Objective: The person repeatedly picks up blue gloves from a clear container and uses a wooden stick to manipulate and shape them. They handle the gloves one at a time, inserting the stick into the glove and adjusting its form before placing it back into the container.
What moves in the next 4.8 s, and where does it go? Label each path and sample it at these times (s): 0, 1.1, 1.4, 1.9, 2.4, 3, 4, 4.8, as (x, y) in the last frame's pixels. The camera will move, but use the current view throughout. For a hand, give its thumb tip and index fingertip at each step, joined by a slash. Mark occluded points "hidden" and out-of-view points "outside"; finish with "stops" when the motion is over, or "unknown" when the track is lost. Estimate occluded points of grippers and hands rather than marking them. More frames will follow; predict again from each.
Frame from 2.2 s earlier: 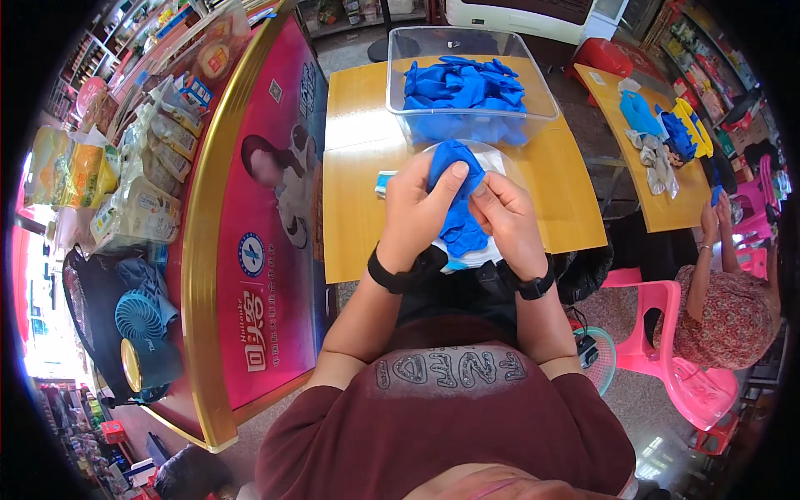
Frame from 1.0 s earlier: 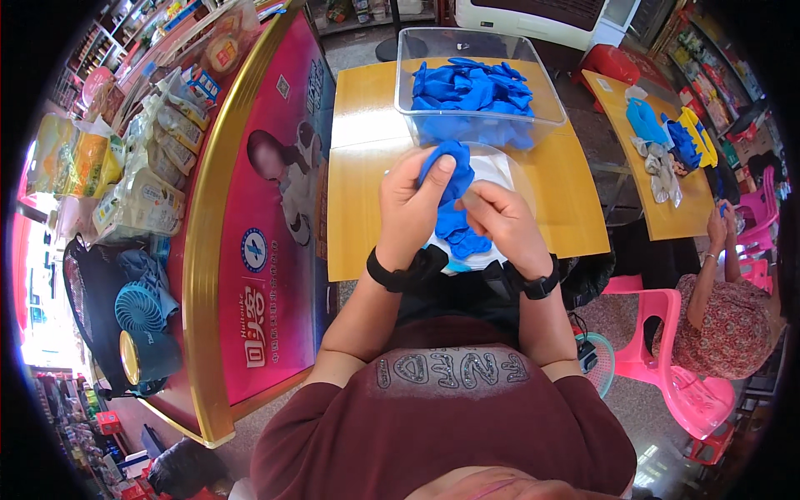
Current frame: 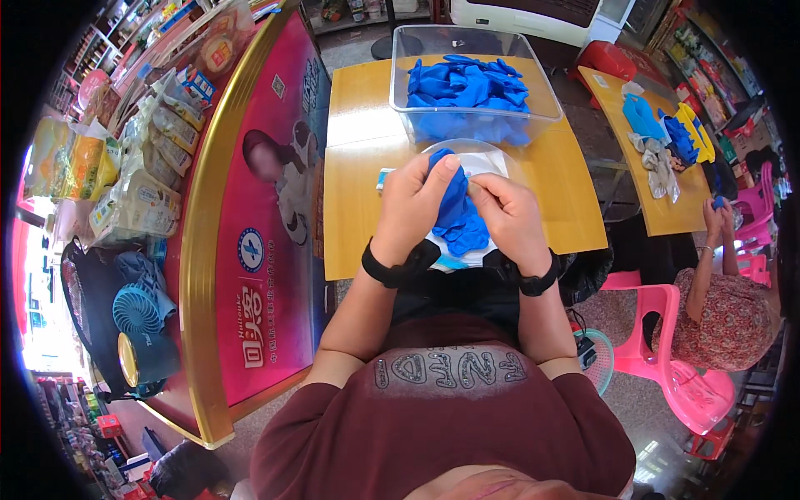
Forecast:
left hand: (453, 161)/(452, 175) (429, 156)/(443, 166) (437, 154)/(445, 157) (450, 165)/(455, 177) (442, 154)/(456, 160) (446, 159)/(466, 166) (432, 150)/(445, 152) (437, 160)/(448, 161)
right hand: (473, 192)/(470, 188) (467, 186)/(457, 200) (468, 183)/(457, 184) (472, 183)/(459, 185) (470, 188)/(464, 189) (478, 192)/(474, 188) (463, 183)/(454, 204) (469, 186)/(457, 201)

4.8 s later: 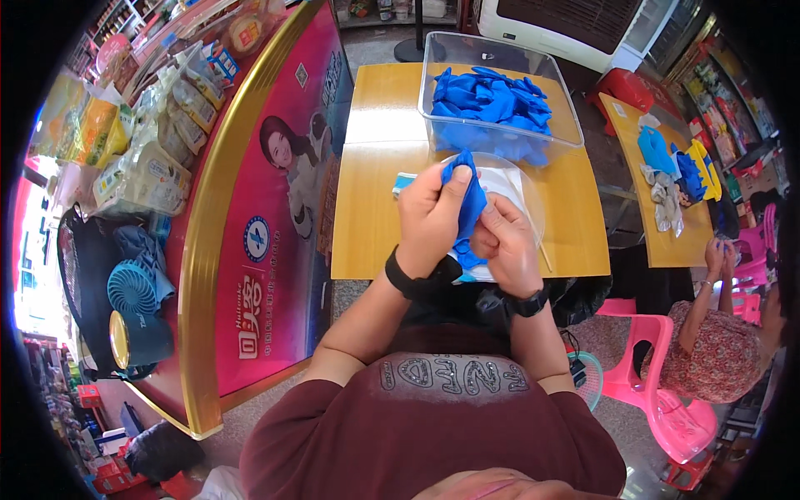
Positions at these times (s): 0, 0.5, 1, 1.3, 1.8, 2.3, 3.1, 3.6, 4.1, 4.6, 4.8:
blue fabric glove piece: (468, 191) (466, 160) (482, 162) (474, 165) (473, 173) (451, 147) (516, 124) hidden hidden hidden hidden
blue fabric glove piece: hidden hidden hidden hidden hidden (454, 213) (454, 213) (454, 213) (461, 197) (493, 183) (478, 179)
thin wooden stick: hidden (478, 193) (505, 185) (492, 193) (494, 180) (496, 167) (550, 107) (508, 147) (474, 179) (537, 161) (522, 168)
left hand: (463, 173)/(472, 175) (460, 169)/(474, 161) (475, 178)/(478, 192) (460, 163)/(464, 171) (477, 180)/(479, 182) (441, 153)/(456, 164) (426, 144)/(431, 138) (387, 131)/(398, 129) (417, 142)/(425, 144) (474, 183)/(471, 173) (467, 173)/(466, 171)
right hand: (489, 202)/(475, 215) (486, 203)/(481, 212) (505, 192)/(498, 198) (502, 195)/(497, 201) (495, 197)/(491, 201) (512, 188)/(501, 199) (532, 123)/(532, 139) (473, 200)/(482, 185) (479, 206)/(486, 203) (508, 191)/(506, 188) (499, 196)/(499, 195)

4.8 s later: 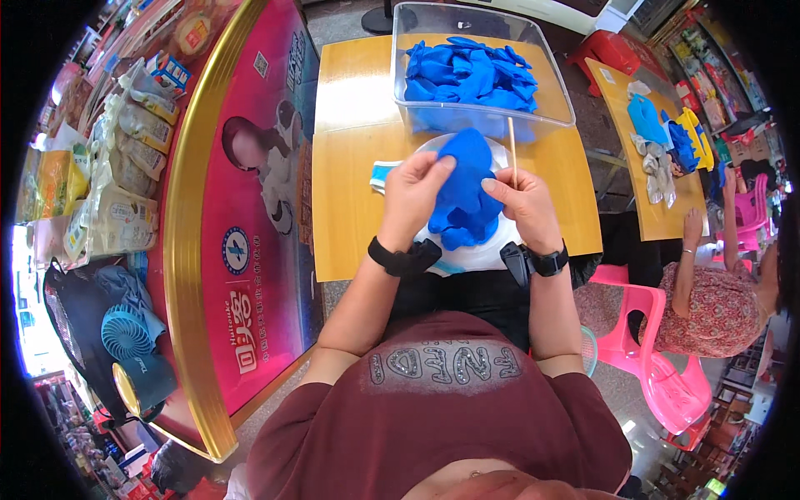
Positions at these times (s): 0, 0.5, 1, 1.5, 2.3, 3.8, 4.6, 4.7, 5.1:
blue fabric glove piece: (466, 169) (476, 169) (473, 184) (465, 177) (480, 182) (474, 184) (478, 198) (490, 199) (489, 200)
thin wooden stick: (512, 151) (528, 157) (528, 189) (527, 180) (541, 164) hidden (522, 185) (535, 179) (525, 170)
left hand: (453, 161)/(452, 157) (451, 158)/(443, 149) (457, 163)/(449, 147) (463, 165)/(472, 160) (463, 170)/(452, 144) (466, 179)/(464, 154) (462, 178)/(469, 163) (470, 177)/(475, 168) (474, 180)/(475, 164)

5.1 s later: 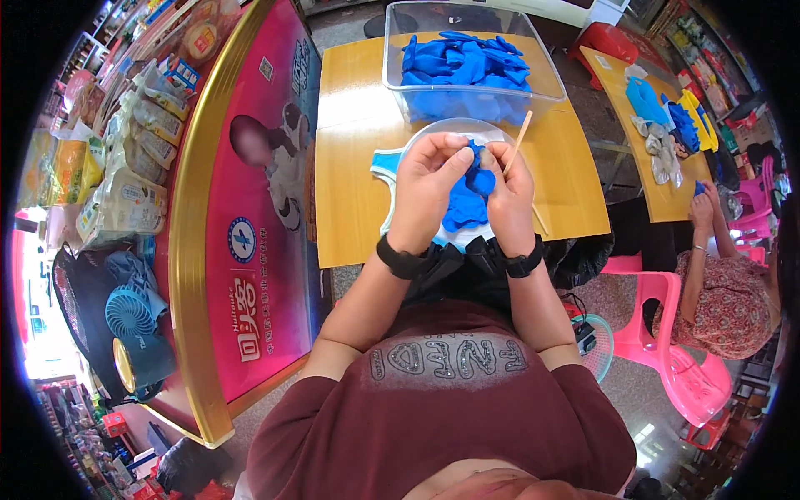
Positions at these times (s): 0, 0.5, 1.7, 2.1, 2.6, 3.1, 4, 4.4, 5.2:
blue fabric glove piece: (479, 170) (467, 168) (485, 177) (485, 150) (466, 152) (411, 128) (438, 132) (439, 133) (443, 136)
thin wooden stick: (516, 144) (502, 162) (530, 137) (559, 139) (517, 140) (443, 144) (468, 151) (468, 154) hidden
left hand: (464, 154)/(465, 140) (456, 146)/(463, 133) (475, 165)/(489, 147) (438, 134)/(442, 119) (448, 136)/(459, 155) (394, 117)/(408, 137) (438, 132)/(446, 138) (445, 139)/(451, 144) (445, 136)/(450, 142)
right hand: (483, 156)/(481, 155) (475, 170)/(471, 149) (493, 145)/(482, 149) (515, 144)/(506, 146) (476, 160)/(479, 157) (469, 165)/(462, 175) (476, 159)/(469, 169) stops

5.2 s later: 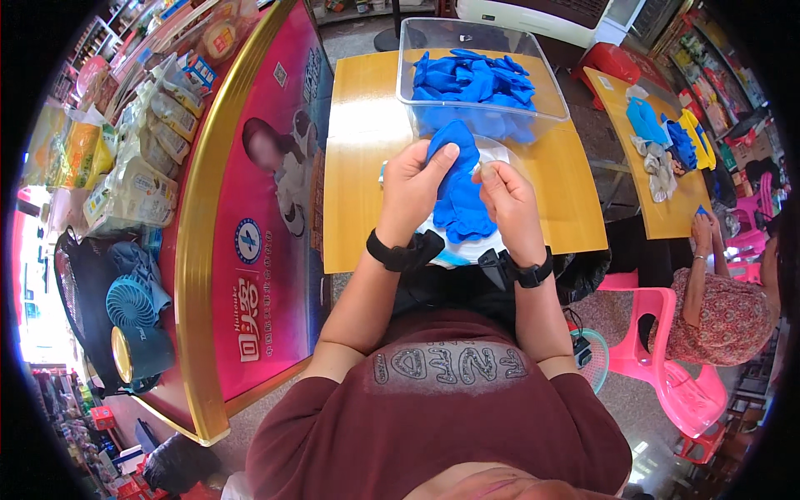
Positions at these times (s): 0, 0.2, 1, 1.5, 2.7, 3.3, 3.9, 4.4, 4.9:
blue fabric glove piece: (452, 150) (454, 148) (464, 160) (466, 167) (432, 153) (455, 164) (449, 172) (457, 169) (453, 179)
right hand: (486, 169)/(476, 185) (482, 173)/(472, 188) (485, 170)/(477, 175) (477, 178)/(470, 181) (471, 180)/(465, 195) (479, 176)/(468, 187) (474, 181)/(464, 181) (479, 179)/(469, 186) (468, 190)/(462, 193)

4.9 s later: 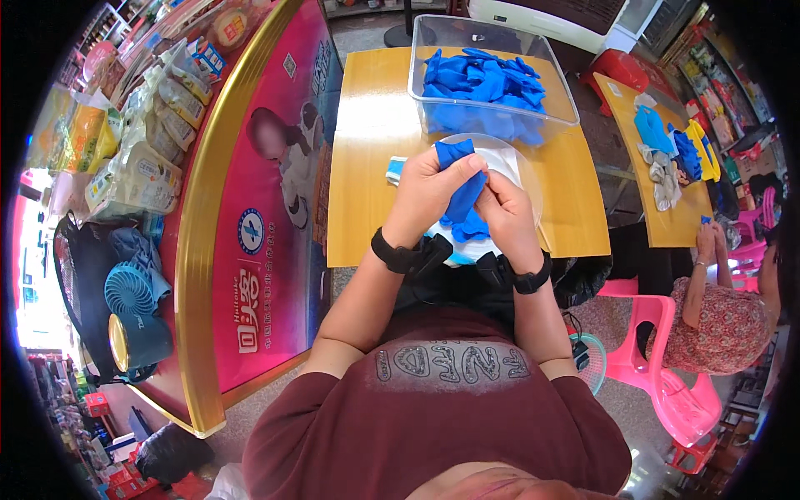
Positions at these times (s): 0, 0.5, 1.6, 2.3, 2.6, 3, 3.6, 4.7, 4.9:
blue fabric glove piece: (461, 177) (448, 159) hidden hidden hidden hidden hidden hidden hidden
blue fabric glove piece: hidden hidden (453, 187) (450, 185) (450, 178) (470, 168) (478, 172) (481, 161) (485, 173)
thin wooden stick: hidden (484, 142) (482, 159) (458, 159) (470, 148) (489, 131) (531, 183) (518, 174) (546, 173)
left hand: (473, 159)/(478, 160) (421, 129)/(443, 136) (416, 125)/(428, 132) (441, 141)/(438, 146) (420, 132)/(417, 132) (458, 165)/(454, 149) (466, 159)/(463, 155) (477, 162)/(473, 153) (477, 157)/(474, 156)
right hand: (475, 189)/(469, 192) (477, 171)/(478, 176) (486, 186)/(496, 180) (461, 187)/(474, 168) (457, 172)/(463, 171) (482, 156)/(490, 165) (491, 174)/(509, 169) (480, 191)/(494, 173) (499, 188)/(514, 165)

